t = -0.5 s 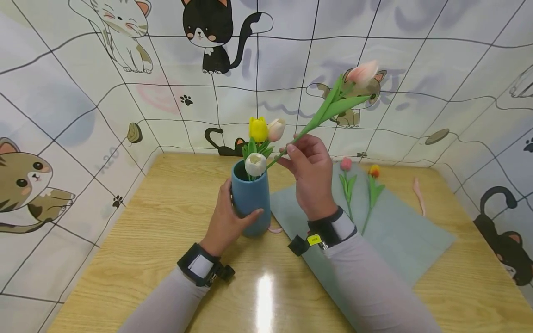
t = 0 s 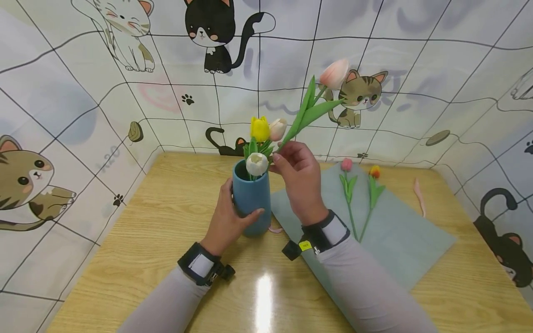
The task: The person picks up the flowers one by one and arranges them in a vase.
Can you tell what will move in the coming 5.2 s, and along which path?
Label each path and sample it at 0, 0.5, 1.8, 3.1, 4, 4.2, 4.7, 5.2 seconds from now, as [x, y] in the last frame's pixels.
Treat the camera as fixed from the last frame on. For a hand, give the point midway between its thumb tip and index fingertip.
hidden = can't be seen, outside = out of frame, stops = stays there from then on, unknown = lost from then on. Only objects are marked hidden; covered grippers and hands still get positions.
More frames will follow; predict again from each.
pale pink tulip: [301, 118] [287, 121] [273, 147] [240, 150] stops
right hand: [279, 152] [271, 155] [265, 162] [246, 170] [282, 170] [300, 172] [338, 170] [356, 174]

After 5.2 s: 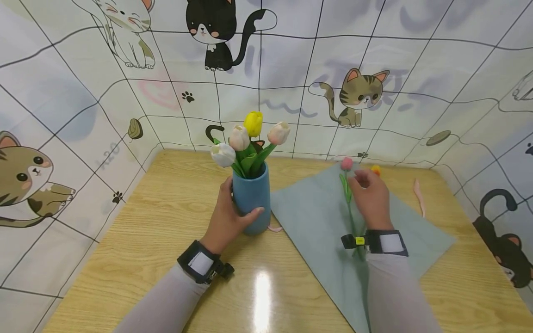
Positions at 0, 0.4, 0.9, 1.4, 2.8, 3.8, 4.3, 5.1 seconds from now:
deep pink tulip: [348, 197] [348, 197] [350, 196] [351, 197] [358, 190] [378, 169] [392, 162] [401, 158]
right hand: [356, 174] [356, 188] [353, 206] [355, 212] [359, 201] [370, 184] [377, 178] [381, 176]

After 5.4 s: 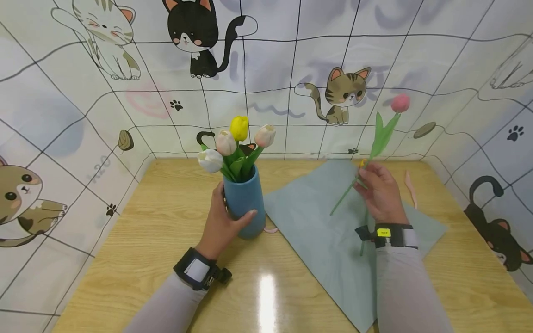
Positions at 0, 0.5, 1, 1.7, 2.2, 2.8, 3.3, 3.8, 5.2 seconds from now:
deep pink tulip: [375, 152] [376, 143] [369, 134] [342, 123] [330, 114] [302, 110] [282, 115] [260, 118] [243, 141]
right hand: [367, 169] [364, 158] [351, 147] [322, 135] [307, 135] [279, 143] [264, 152] [252, 159] [249, 173]

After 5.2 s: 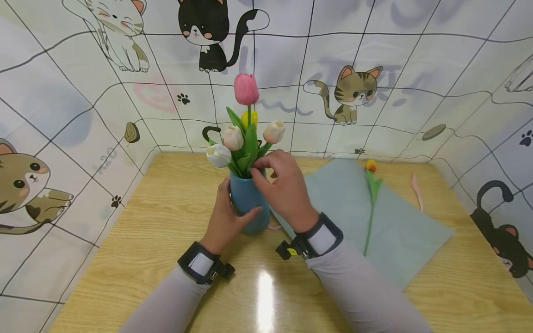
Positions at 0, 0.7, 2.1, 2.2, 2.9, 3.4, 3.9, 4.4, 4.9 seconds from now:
right hand: [257, 169] [264, 174] [365, 169] [370, 172] [378, 201] [378, 207] stops

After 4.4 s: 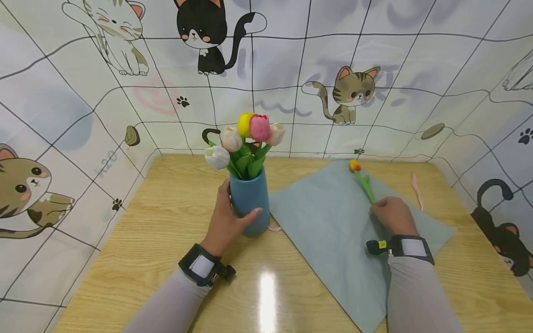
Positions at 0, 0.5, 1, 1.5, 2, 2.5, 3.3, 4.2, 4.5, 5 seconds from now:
orange-yellow tulip: [371, 196] [368, 196] [371, 190] [375, 179] [385, 172] [392, 164] [390, 156] [376, 132] [367, 125] [365, 120]
right hand: [379, 210] [379, 210] [380, 202] [380, 191] [383, 182] [384, 179] [377, 171] [351, 147] [338, 143] [328, 139]

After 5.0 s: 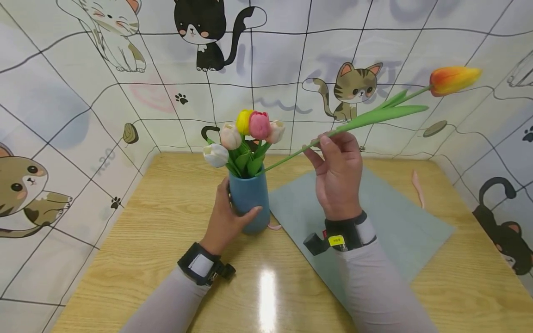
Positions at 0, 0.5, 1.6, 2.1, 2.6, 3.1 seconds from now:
orange-yellow tulip: [368, 118] [345, 120] [256, 130] [237, 145] [248, 155] [246, 155]
right hand: [329, 138] [300, 144] [257, 161] [256, 164] [253, 171] [260, 176]

